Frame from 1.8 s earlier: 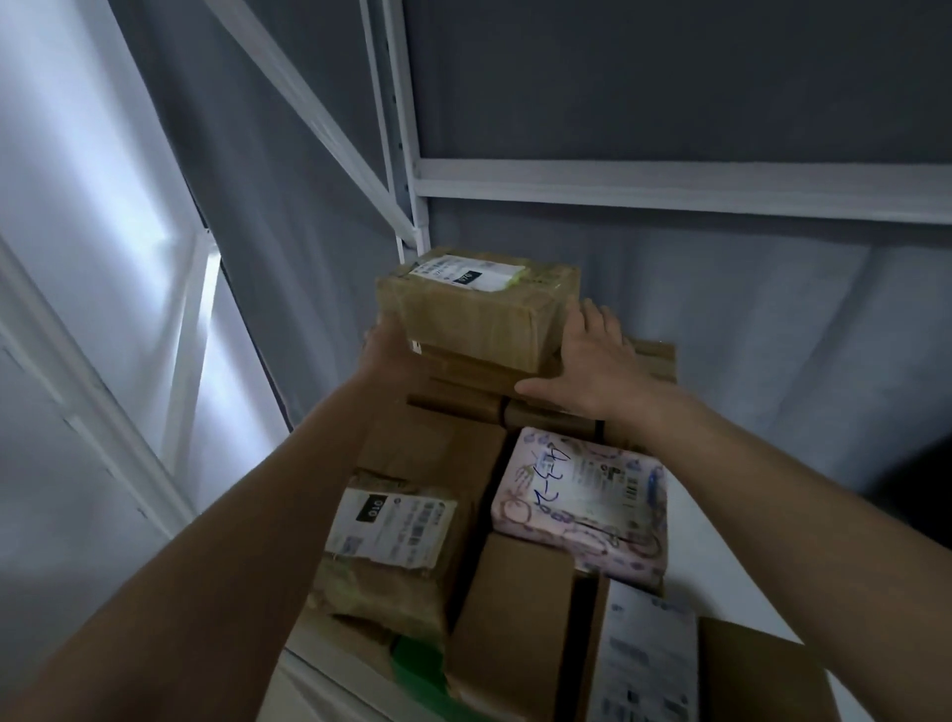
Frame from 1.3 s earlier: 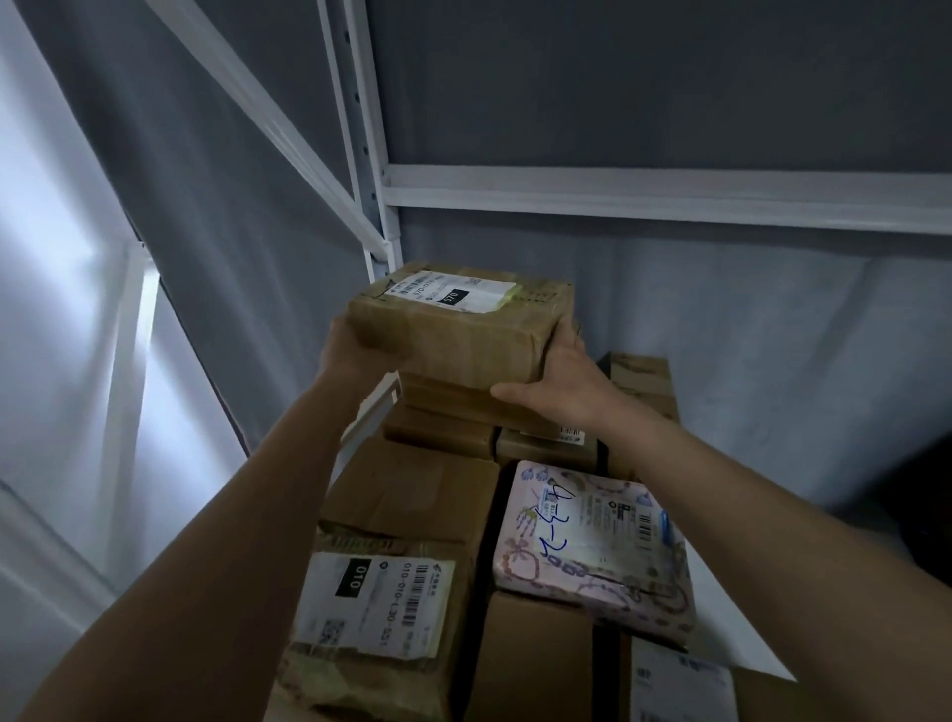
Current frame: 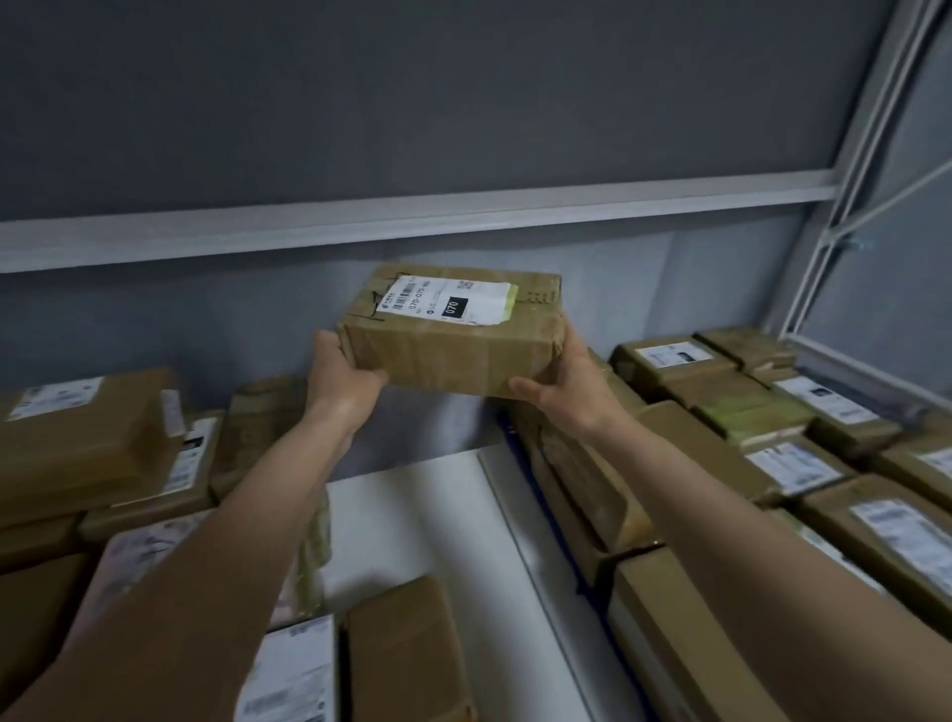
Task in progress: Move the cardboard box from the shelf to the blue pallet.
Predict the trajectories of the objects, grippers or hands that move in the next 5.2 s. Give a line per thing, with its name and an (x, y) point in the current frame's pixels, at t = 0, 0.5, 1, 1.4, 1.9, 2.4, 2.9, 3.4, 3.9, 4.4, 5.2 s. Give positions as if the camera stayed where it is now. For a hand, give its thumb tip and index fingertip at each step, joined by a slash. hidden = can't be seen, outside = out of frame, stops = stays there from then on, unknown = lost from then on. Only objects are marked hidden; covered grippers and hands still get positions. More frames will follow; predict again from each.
taped cardboard box with white and yellow label: (454, 327) (558, 334) (697, 323) (749, 318) (752, 319) (744, 324) stops
left hand: (391, 376)/(368, 352) (486, 374)/(463, 350) (639, 352)/(612, 333) (710, 349)/(693, 334) (712, 338)/(712, 333) (714, 335)/(717, 331) (717, 344)/(715, 336) (709, 347)/(695, 332) (648, 344)/(630, 333) (558, 409)/(525, 381) (313, 570)/(248, 542)
right hand: (504, 384)/(534, 309) (615, 381)/(630, 322) (778, 322)/(770, 307) (822, 298)/(801, 302) (814, 297)/(796, 299) (795, 304)/(782, 303) (798, 308)/(789, 308) (762, 340)/(753, 304) (710, 351)/(692, 311) (608, 381)/(583, 335) (390, 535)/(362, 461)

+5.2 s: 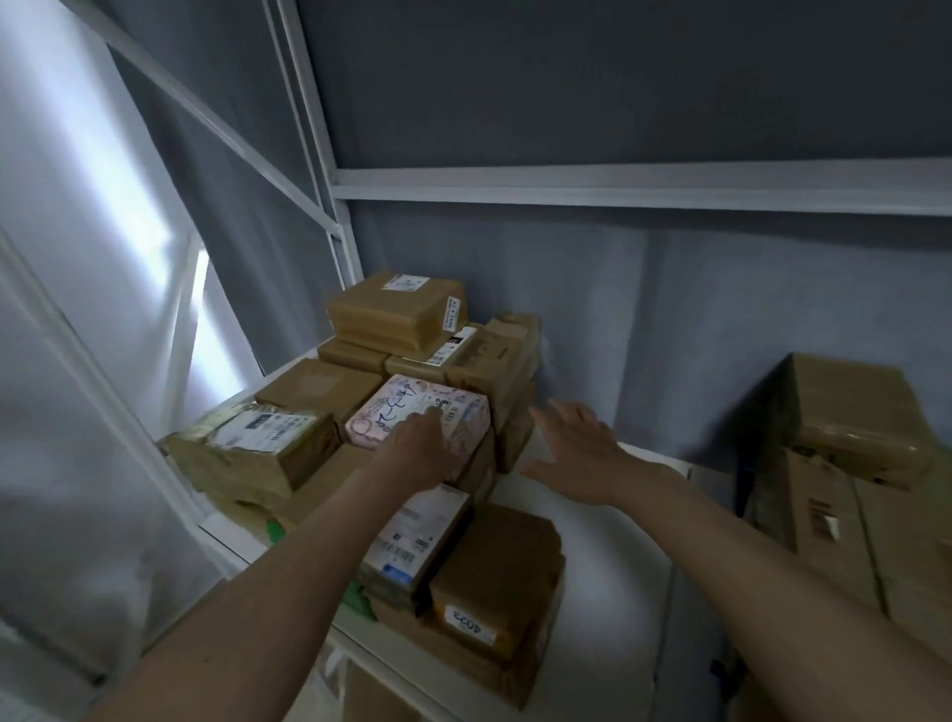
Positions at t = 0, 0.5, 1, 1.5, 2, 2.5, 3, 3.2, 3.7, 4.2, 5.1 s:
pink patterned box: (421, 415) (436, 421) (437, 419) (498, 393) (675, 381) (871, 395) outside outside outside outside (947, 470)
left hand: (459, 453)/(436, 412) (393, 443)/(369, 405) (395, 448)/(374, 394) (464, 434)/(427, 377) (653, 373)/(591, 337) (890, 405)/(818, 378) outside outside outside/(949, 427) outside/(923, 416) outside/(927, 456)
right hand: (514, 461)/(528, 398) (404, 459)/(445, 424) (415, 447)/(421, 418) (523, 407)/(540, 403) (691, 431)/(783, 382) (937, 482)/outside outside outside outside outside outside

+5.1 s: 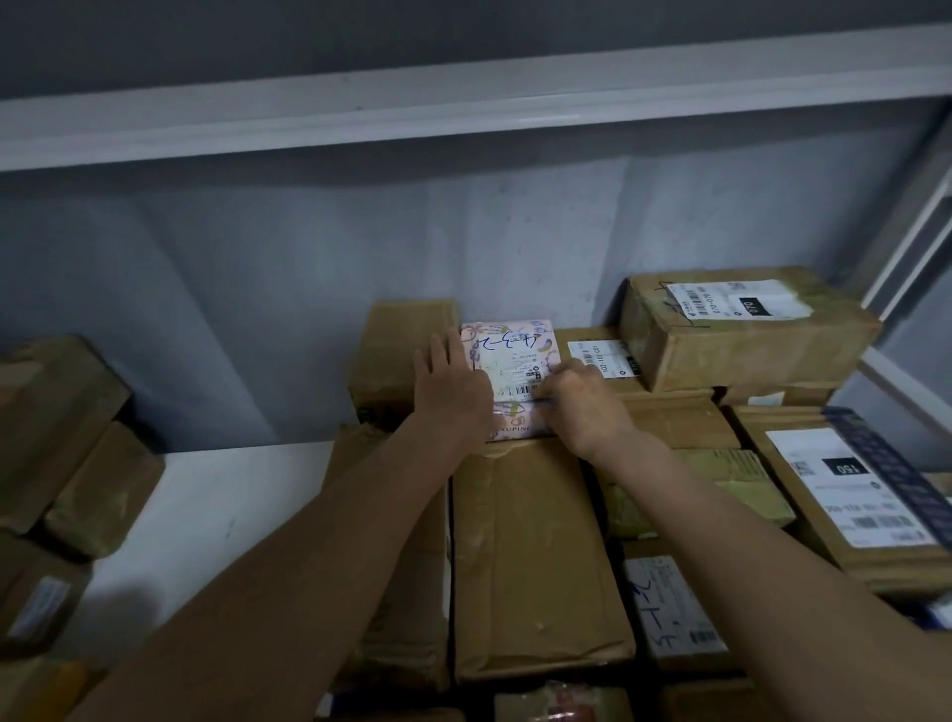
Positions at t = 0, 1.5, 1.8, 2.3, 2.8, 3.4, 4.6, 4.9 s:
long narrow cardboard box with printed lettering: (52, 424) (52, 424) (52, 424) (52, 424) (21, 411) (8, 383) (257, 327) (388, 346)
left hand: (504, 414)/(476, 375) outside outside outside outside outside (172, 379)/(209, 355) (301, 384)/(333, 365)
right hand: (544, 409)/(533, 396) outside outside outside outside outside (167, 372)/(292, 302) (380, 352)/(450, 290)

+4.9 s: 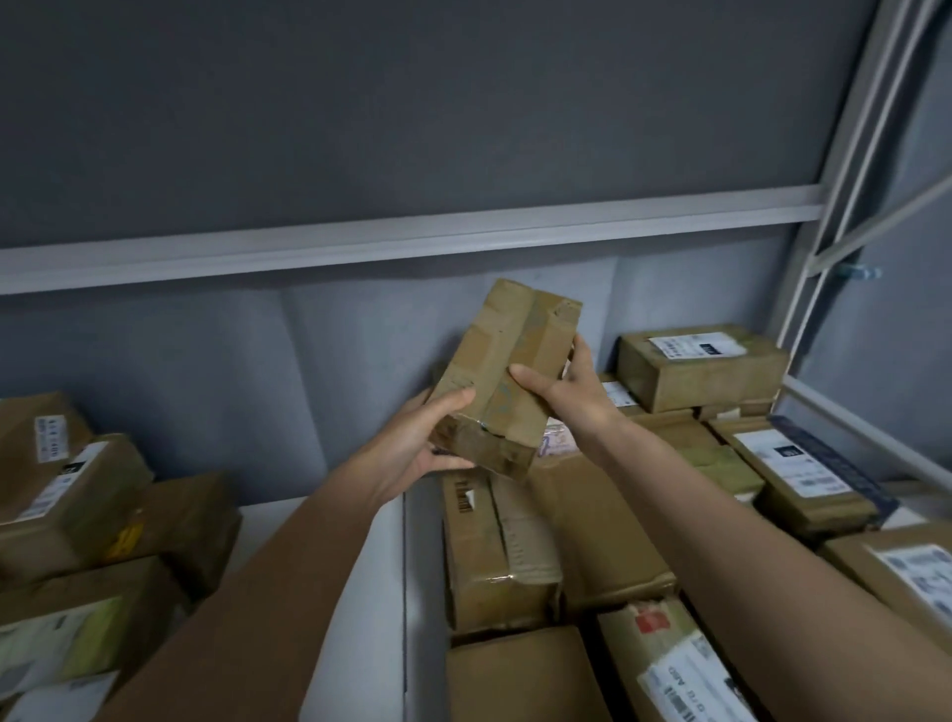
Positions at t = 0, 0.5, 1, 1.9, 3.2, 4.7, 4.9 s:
long narrow cardboard box with printed lettering: (506, 375) (597, 383) (578, 359) (567, 379) (593, 363) stops
wide brown box with small white labels: (37, 444) (37, 444) (37, 444) (37, 444) (37, 444) (5, 458) (15, 457)
left hand: (475, 393)/(478, 387) (544, 352)/(545, 373) (556, 381)/(525, 349) (543, 397)/(511, 362) (288, 531)/(273, 488) outside outside
right hand: (513, 375)/(547, 338) (661, 348)/(684, 364) (651, 353)/(654, 355) (637, 399)/(651, 380) (362, 490)/(354, 403) outside outside

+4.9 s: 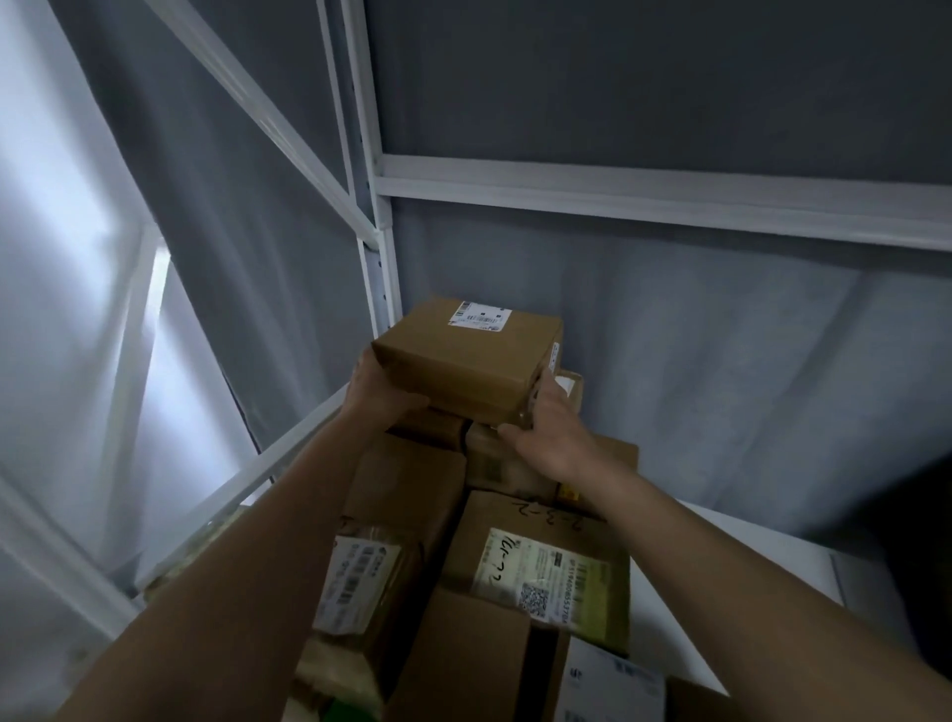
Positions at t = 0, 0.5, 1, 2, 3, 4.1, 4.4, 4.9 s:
wide brown box with small white labels: (469, 357) (486, 352) (665, 370) outside hidden hidden hidden hidden
left hand: (430, 399)/(380, 342) (437, 392)/(399, 344) (578, 405)/(544, 362) outside outside outside outside outside
right hand: (490, 428)/(524, 364) (512, 417)/(554, 355) (687, 437)/(743, 378) outside unknown

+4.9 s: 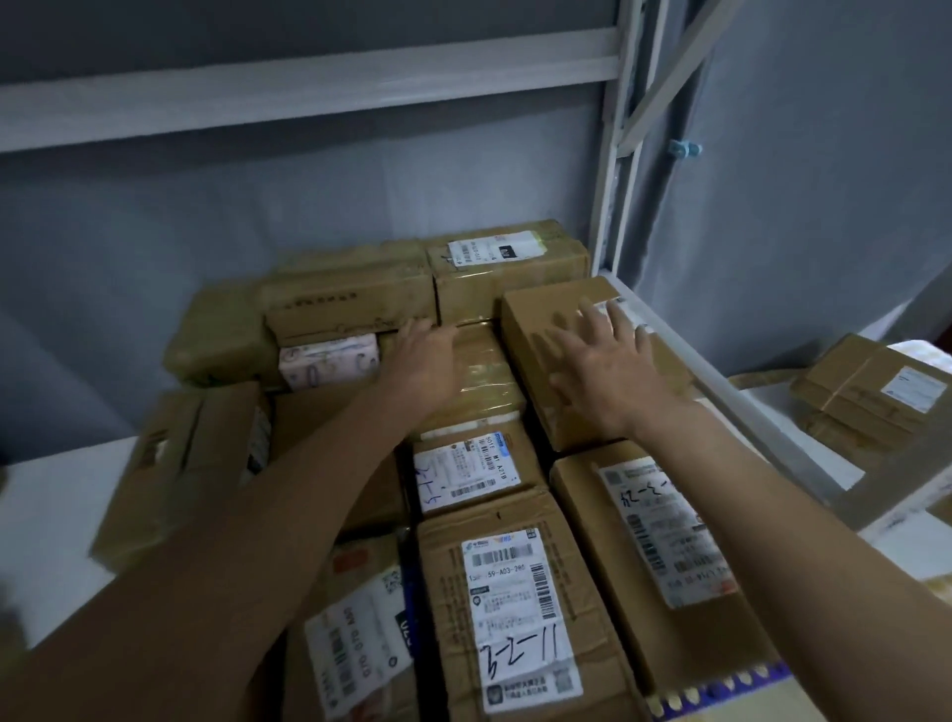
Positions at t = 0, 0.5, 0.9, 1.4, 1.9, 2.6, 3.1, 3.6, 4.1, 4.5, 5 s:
left hand: (459, 358)/(458, 321) (254, 431)/(258, 409) outside outside outside outside outside outside outside outside outside
right hand: (551, 371)/(550, 320) (346, 447)/(348, 384) (0, 556)/(6, 455) outside outside outside outside outside outside outside outside

